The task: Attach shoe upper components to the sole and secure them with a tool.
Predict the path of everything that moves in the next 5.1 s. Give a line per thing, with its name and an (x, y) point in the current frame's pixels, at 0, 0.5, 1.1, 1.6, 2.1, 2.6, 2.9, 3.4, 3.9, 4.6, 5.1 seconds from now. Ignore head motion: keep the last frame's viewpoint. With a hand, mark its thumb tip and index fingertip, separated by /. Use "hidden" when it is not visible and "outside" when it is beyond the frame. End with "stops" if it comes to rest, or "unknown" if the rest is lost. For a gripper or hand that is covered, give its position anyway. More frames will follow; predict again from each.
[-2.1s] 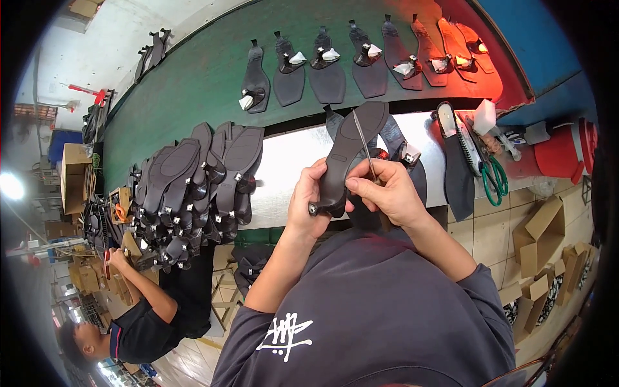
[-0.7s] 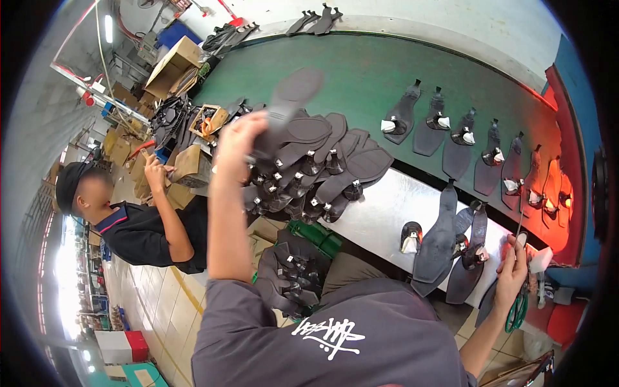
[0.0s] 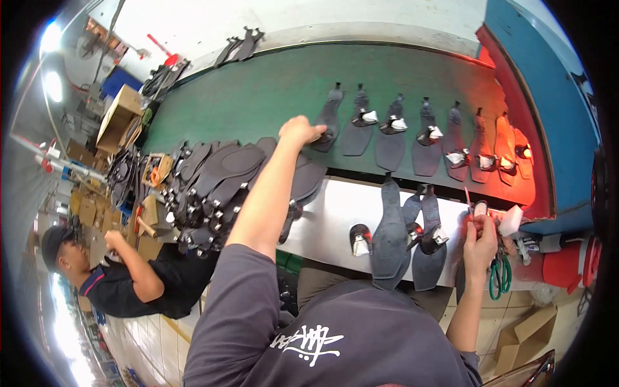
metal awl with wooden handle: (472, 219) (452, 240) stops
black square-toe sole: (329, 118) (337, 106) (434, 218) (403, 252) (397, 259) (397, 260) (396, 259) (397, 261) (400, 269) (414, 274) (410, 271)
glossy black heel with white paper: (317, 134) (315, 114) (376, 229) (369, 245) (374, 243) (373, 246) (373, 246) (373, 247) (374, 252) (377, 257) (381, 246)
left hand: (324, 130)/(303, 128) (329, 112)/(317, 105) (364, 229)/(377, 216) (360, 240)/(370, 221) (364, 249)/(371, 228) (365, 253)/(373, 233) (364, 254)/(372, 234) (364, 256)/(373, 237) (362, 260)/(373, 240) (356, 264)/(379, 249) (366, 248)/(384, 227)
right hand: (473, 224)/(477, 221) (465, 233)/(467, 234) (424, 254)/(449, 243) (399, 267)/(412, 231) (397, 272)/(403, 248) (397, 272)/(400, 248) (398, 271)/(400, 248) (399, 270)/(400, 245) (394, 272)/(396, 248) (391, 275)/(392, 254) (395, 261)/(395, 254)

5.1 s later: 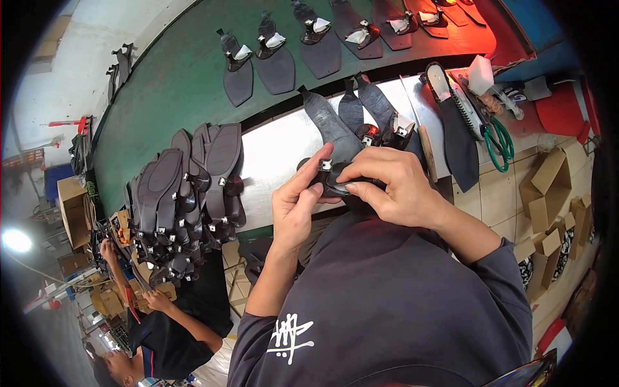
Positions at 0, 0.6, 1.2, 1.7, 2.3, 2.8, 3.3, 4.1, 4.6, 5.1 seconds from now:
metal awl with wooden handle: (422, 127) (422, 127) (422, 127) (422, 127) (422, 127) (422, 127) (399, 149) (356, 188) (345, 184) (357, 170)
black square-toe sole: (382, 187) (382, 180) (377, 181) (377, 184) (375, 192) (364, 199) (368, 170) (322, 114) (334, 110) (344, 124)
glossy black heel with white paper: (329, 178) (323, 178) (322, 176) (320, 186) (323, 196) (321, 202) (284, 197) (299, 180) (307, 182) (308, 184)
left hand: (316, 186)/(323, 153) (321, 189)/(324, 155) (317, 184)/(325, 154) (308, 181)/(317, 151) (326, 182)/(333, 177) (326, 189)/(331, 190) (284, 185)/(291, 173) (281, 151)/(301, 148) (291, 148)/(308, 151) (282, 151)/(304, 152)
right hand: (355, 186)/(350, 178) (355, 198)/(343, 188) (351, 201)/(348, 188) (354, 188)/(352, 168) (349, 193)/(360, 189) (350, 192)/(355, 189) (415, 115)/(414, 99) (363, 192)/(339, 155) (347, 186)/(331, 153) (359, 173)/(339, 155)

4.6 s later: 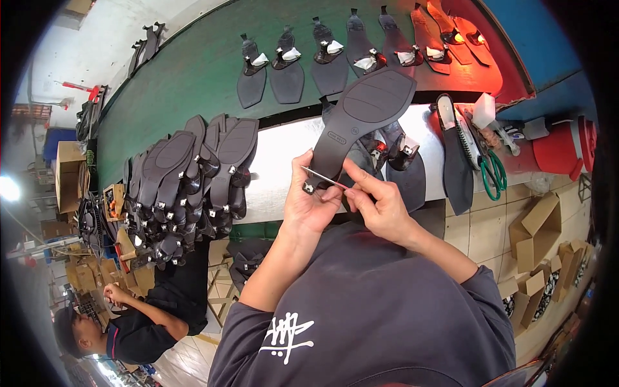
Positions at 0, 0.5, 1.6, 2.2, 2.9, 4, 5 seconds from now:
metal awl with wooden handle: (350, 191) (364, 178) (334, 221) (341, 196) (350, 166) (432, 115) (429, 138)
black square-toe sole: (352, 121) (360, 134) (361, 136) (323, 102) (348, 128) (121, 199) hidden
glossy black heel with white paper: (315, 182) (317, 183) (309, 175) (315, 181) (335, 171) (117, 233) hidden
glossy black heel with white paper: (254, 64) (254, 64) (254, 64) (254, 64) (254, 64) (254, 64) (243, 71)
left hand: (306, 149)/(321, 154) (299, 149)/(319, 154) (271, 141)/(311, 158) (271, 141)/(313, 144) (323, 152)/(333, 156) (101, 220)/(104, 222) (226, 75)/(220, 76)
right hand: (352, 191)/(343, 158) (366, 180)/(350, 161) (340, 218)/(337, 211) (338, 202)/(345, 201) (334, 192)/(332, 149) (434, 123)/(429, 112) (429, 143)/(432, 130)

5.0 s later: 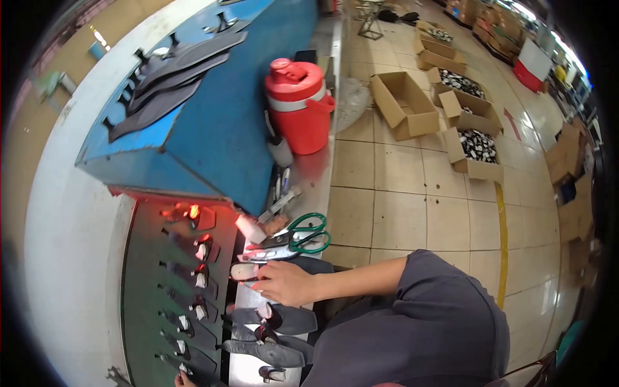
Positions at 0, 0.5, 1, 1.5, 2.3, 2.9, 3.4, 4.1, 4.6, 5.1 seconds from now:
black square-toe sole: (189, 372) (210, 377) (249, 382) (260, 369) (273, 373) (275, 371) (274, 366) (277, 369) stops
glossy black heel with white paper: (184, 371) (202, 380) outside outside outside outside (267, 382) stops
left hand: (182, 384)/(181, 386) outside (239, 386)/(229, 379) outside outside outside/(260, 386) outside/(248, 381) outside/(250, 384) stops
right hand: (260, 302)/(250, 297) (262, 306)/(253, 301) (235, 386)/(234, 368) (273, 378)/(256, 363) (282, 382)/(255, 378) (285, 380)/(256, 375) (279, 374)/(255, 371) (283, 378)/(258, 376) stops

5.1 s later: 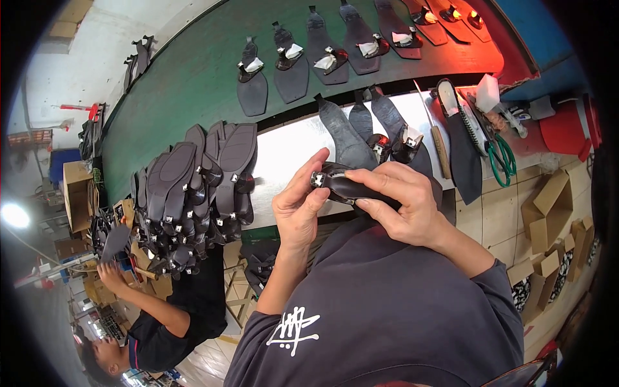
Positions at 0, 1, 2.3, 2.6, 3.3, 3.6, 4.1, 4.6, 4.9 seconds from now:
black square-toe sole: (372, 190) (391, 191) (398, 183) (398, 187) (385, 185) (397, 185) (401, 189) (395, 191) (384, 189)
glossy black heel with white paper: (331, 182) (334, 188) (340, 180) (342, 181) (334, 180) (340, 193) (344, 199) (337, 201) (336, 204)
left hand: (328, 193)/(318, 162) (321, 205)/(322, 177) (334, 192)/(338, 161) (337, 187)/(341, 159) (323, 175)/(328, 145) (330, 185)/(342, 169) (343, 186)/(352, 175) (345, 186)/(348, 184) (343, 197)/(344, 193)
right hand: (367, 202)/(354, 173) (361, 206)/(353, 180) (363, 200)/(358, 190) (364, 211)/(362, 194) (362, 207)/(362, 195) (368, 193)/(372, 181) (368, 193)/(376, 189) (365, 196)/(367, 185) (369, 198)/(370, 187)

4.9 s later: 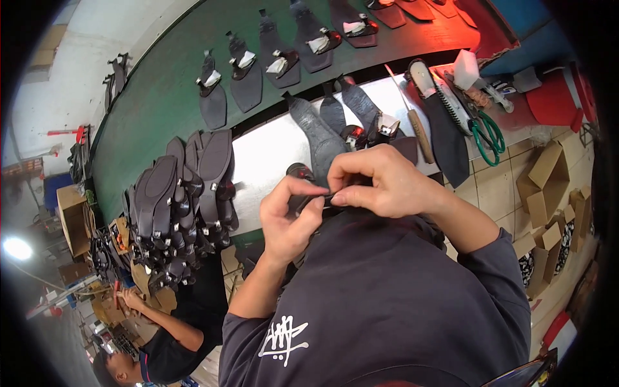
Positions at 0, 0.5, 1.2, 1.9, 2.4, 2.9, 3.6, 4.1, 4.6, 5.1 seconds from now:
metal awl with wooden handle: (411, 111) (409, 113) (331, 186) (334, 193) (319, 187) (320, 191) (321, 196) (321, 180) (312, 182) (384, 91)
black square-toe sole: (358, 184) (300, 132) (311, 105) (340, 125) (339, 132) (249, 102) (245, 131) (272, 118) (297, 119) (145, 181)
glossy black heel with white paper: (309, 205) (275, 187) (293, 188) (287, 188) (279, 192) (278, 184) (286, 181) (291, 183) (303, 171) (167, 218)
left hand: (317, 197)/(317, 192) (262, 178)/(274, 168) (275, 155)/(291, 156) (235, 174)/(287, 171) (215, 189)/(279, 172) (237, 145)/(269, 156) (250, 155)/(281, 157) (252, 147)/(292, 133) (277, 134)/(302, 133) (144, 197)/(147, 189)
right hand: (342, 196)/(342, 184) (414, 124)/(411, 105) (333, 190)/(315, 157) (335, 193)/(319, 165) (333, 193)/(320, 183) (330, 201)/(322, 197) (326, 203)/(328, 200) (312, 198)/(297, 152) (304, 178)/(288, 164) (388, 106)/(366, 86)

